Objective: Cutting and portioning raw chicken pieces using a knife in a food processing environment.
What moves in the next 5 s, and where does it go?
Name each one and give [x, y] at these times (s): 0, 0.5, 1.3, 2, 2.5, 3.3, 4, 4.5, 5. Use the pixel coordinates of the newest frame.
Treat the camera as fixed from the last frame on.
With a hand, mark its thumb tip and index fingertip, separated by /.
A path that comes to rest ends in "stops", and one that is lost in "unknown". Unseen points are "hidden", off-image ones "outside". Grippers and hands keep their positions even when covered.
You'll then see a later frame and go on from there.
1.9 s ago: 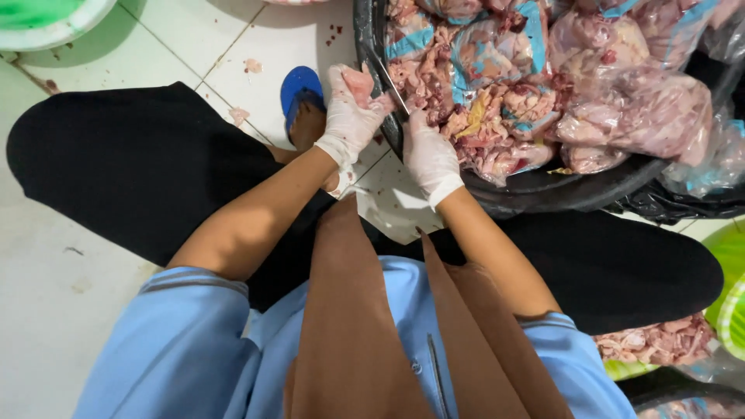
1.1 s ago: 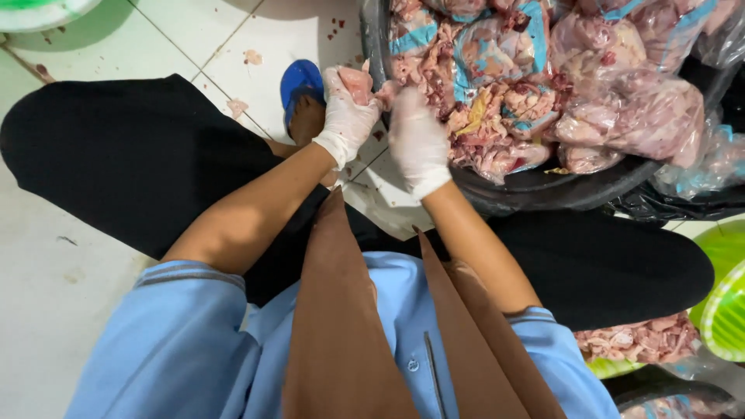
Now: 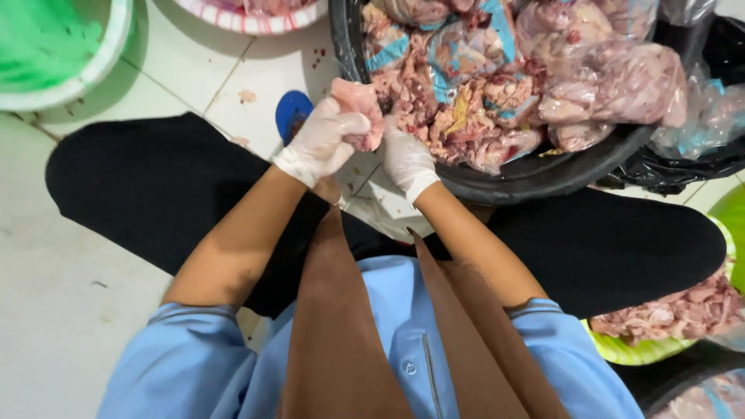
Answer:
kitchen knife: [429, 103] [495, 61] [588, 80] [580, 87] [675, 84] [691, 146] [534, 85] [571, 88] [525, 85]
small pink chicken piece: [360, 111] [395, 101] [508, 111] [500, 116] hidden hidden hidden hidden hidden
pale chicken scrap: hidden hidden hidden hidden hidden hidden [500, 119] [509, 121] [484, 122]
left hand: [373, 127]/[370, 108] [389, 74]/[401, 83] [515, 82]/[531, 82] [487, 123]/[528, 89] [428, 12]/[427, 3] [471, 122]/[486, 134] [507, 92]/[508, 121] [494, 134]/[493, 122] [475, 125]/[488, 105]
right hand: [393, 143]/[391, 126] [480, 118]/[490, 93] [530, 119]/[532, 126] [524, 128]/[533, 131] [635, 85]/[633, 99] [697, 108]/[691, 116] [545, 124]/[537, 126] [527, 105]/[535, 119] [507, 118]/[510, 115]

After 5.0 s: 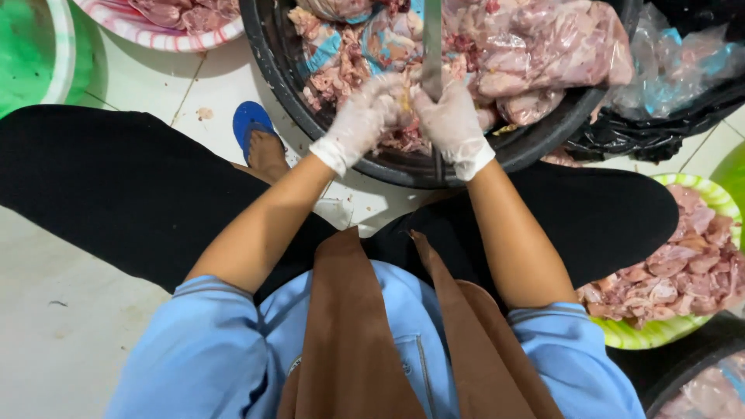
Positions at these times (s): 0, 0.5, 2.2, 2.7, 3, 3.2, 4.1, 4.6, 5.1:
kitchen knife: [432, 58] [500, 59] hidden hidden hidden [617, 73] [479, 36] [428, 56] [478, 22]
left hand: [394, 106]/[405, 85] [384, 146]/[386, 125] [430, 134]/[431, 135] [400, 125]/[425, 126] [394, 104]/[408, 105] [382, 103]/[387, 88] [337, 100]/[352, 44] [397, 41]/[405, 32] [396, 46]/[403, 13]
right hand: [420, 94]/[426, 92] [481, 61]/[487, 44] unknown

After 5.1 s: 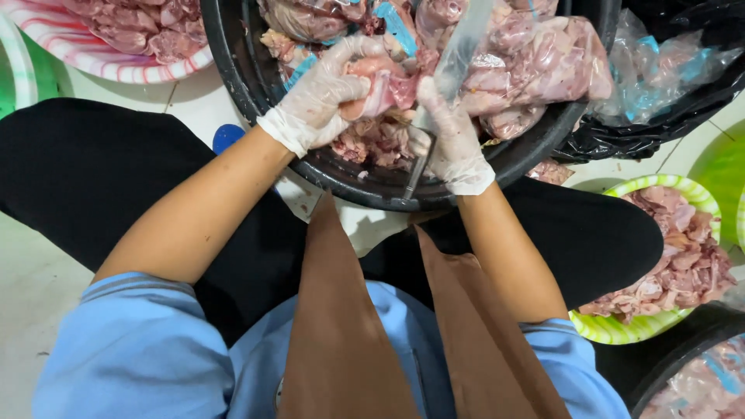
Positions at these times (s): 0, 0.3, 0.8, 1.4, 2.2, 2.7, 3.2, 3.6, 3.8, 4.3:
kitchen knife: [454, 68] [456, 68] [456, 60] [414, 54] [426, 53] [427, 51] [428, 49] [438, 52] [443, 54] [454, 58]
pink chicken thigh piece: [380, 90] [393, 105] [373, 110] [379, 115] [376, 124] [383, 125] [380, 122] [386, 146] [382, 145] [369, 135]
left hand: [373, 90]/[378, 59] [397, 120]/[395, 82] [385, 90]/[393, 73] [386, 107]/[368, 87] [387, 109]/[377, 91] [396, 120]/[380, 84] [390, 93]/[388, 112] [394, 117]/[388, 102] [402, 137]/[383, 109] [379, 104]/[380, 107]
right hand: [424, 84]/[425, 109] [400, 102]/[421, 114] [441, 90]/[449, 57] [422, 71]/[416, 110] [432, 87]/[410, 75] [419, 83]/[417, 80] [401, 91]/[400, 87] [401, 116]/[414, 88] [396, 123]/[413, 114] [431, 115]/[433, 124]

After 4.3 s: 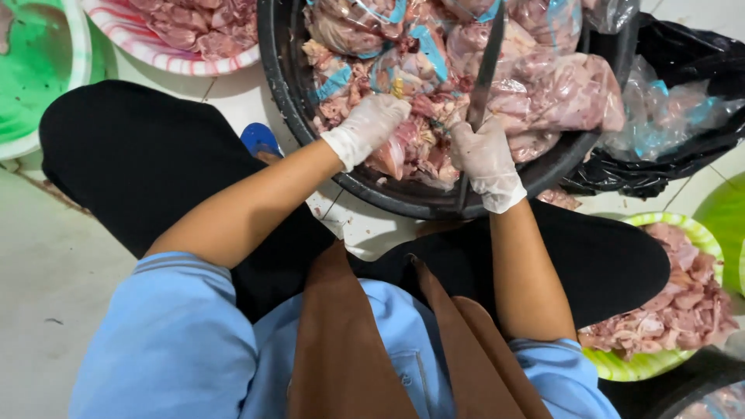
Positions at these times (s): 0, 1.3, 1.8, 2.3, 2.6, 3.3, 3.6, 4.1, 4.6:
kitchen knife: [484, 77] [477, 76] [514, 78] [416, 75] [482, 68] [450, 97] [469, 96] [423, 114] [406, 116]
pink chicken thigh piece: [396, 142] [392, 123] [356, 78] [392, 149] [403, 144] [409, 128] [423, 143] [397, 145] [397, 153]
left hand: [409, 115]/[409, 117] [399, 126]/[409, 107] [364, 77]/[356, 69] [407, 125]/[402, 117] [398, 136]/[394, 126] [415, 110]/[419, 105] [460, 111]/[458, 129] [406, 145]/[404, 141] [418, 155]/[404, 148]
right hand: [457, 128]/[459, 135] [487, 96]/[465, 134] [527, 97]/[486, 129] [423, 109]/[428, 97] [490, 94]/[465, 114] [423, 121]/[422, 113] [435, 122]/[438, 123] [434, 154]/[429, 153] [416, 144]/[415, 130]

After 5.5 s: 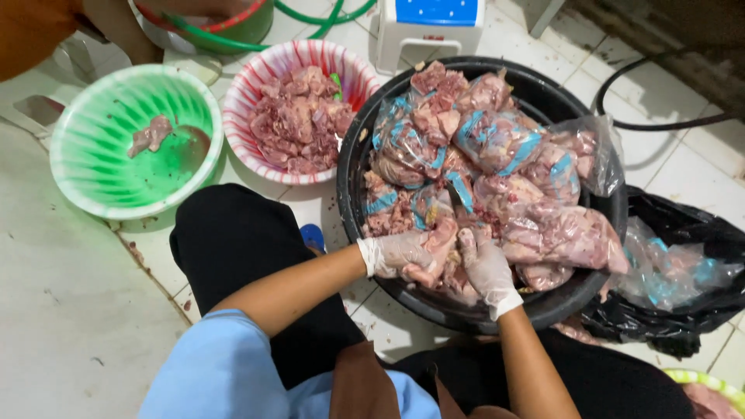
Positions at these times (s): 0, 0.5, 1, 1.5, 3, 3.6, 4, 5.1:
kitchen knife: [461, 212] [483, 217] [495, 223] [538, 214] hidden [474, 205] [469, 215] [477, 222]
pink chicken thigh piece: [434, 251] [442, 256] [440, 255] [322, 137] hidden hidden hidden hidden
chicken piece with pale skin: hidden hidden hidden hidden [459, 221] [451, 203] [459, 205] [467, 212]
left hand: [434, 268]/[445, 254] [439, 275]/[443, 259] [456, 271]/[451, 255] [333, 138]/[318, 147] [464, 225]/[463, 212] [456, 218]/[461, 203] [455, 219]/[467, 195] [454, 231]/[489, 204]
right hand: [462, 232]/[464, 232] [476, 227]/[458, 251] [463, 221]/[474, 228] [514, 229]/[514, 245] [485, 250]/[490, 236] [474, 235]/[475, 225] [464, 241]/[466, 237] [476, 247]/[477, 238]

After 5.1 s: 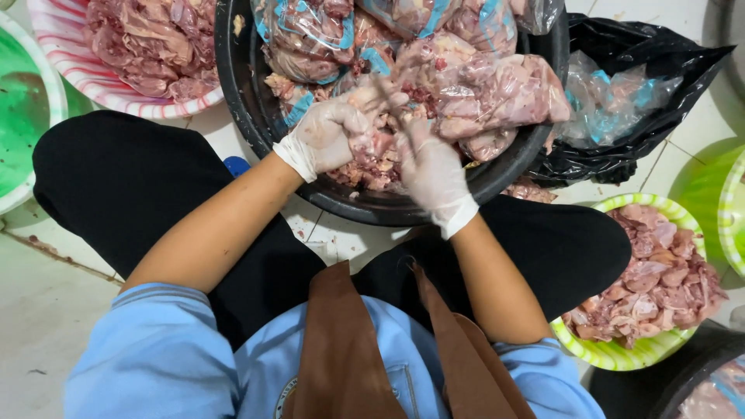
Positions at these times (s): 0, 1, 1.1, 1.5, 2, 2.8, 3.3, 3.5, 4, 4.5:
kitchen knife: [395, 111] [391, 115] [400, 103] [391, 127] [379, 145] [467, 99] [448, 96] [418, 146] [407, 147] [413, 159]
chicken piece with pale skin: [372, 102] [367, 115] [365, 114] [361, 110] [357, 113] [394, 149] [394, 150] [385, 150] [376, 148] [367, 139]
left hand: [361, 131]/[399, 84] [372, 135]/[390, 95] [366, 137]/[392, 105] [332, 144]/[365, 102] [322, 142]/[369, 96] [413, 151]/[417, 131] [394, 169]/[406, 122] [389, 185]/[391, 124] [374, 158]/[365, 132] [379, 165]/[384, 112]
right hand: [399, 142]/[400, 131] [405, 152]/[405, 138] [416, 144]/[422, 139] [413, 158]/[411, 142] [406, 176]/[407, 162] [415, 129]/[416, 130] [454, 139]/[459, 129] [441, 180]/[442, 172] [430, 175]/[426, 163] [440, 182]/[435, 171]

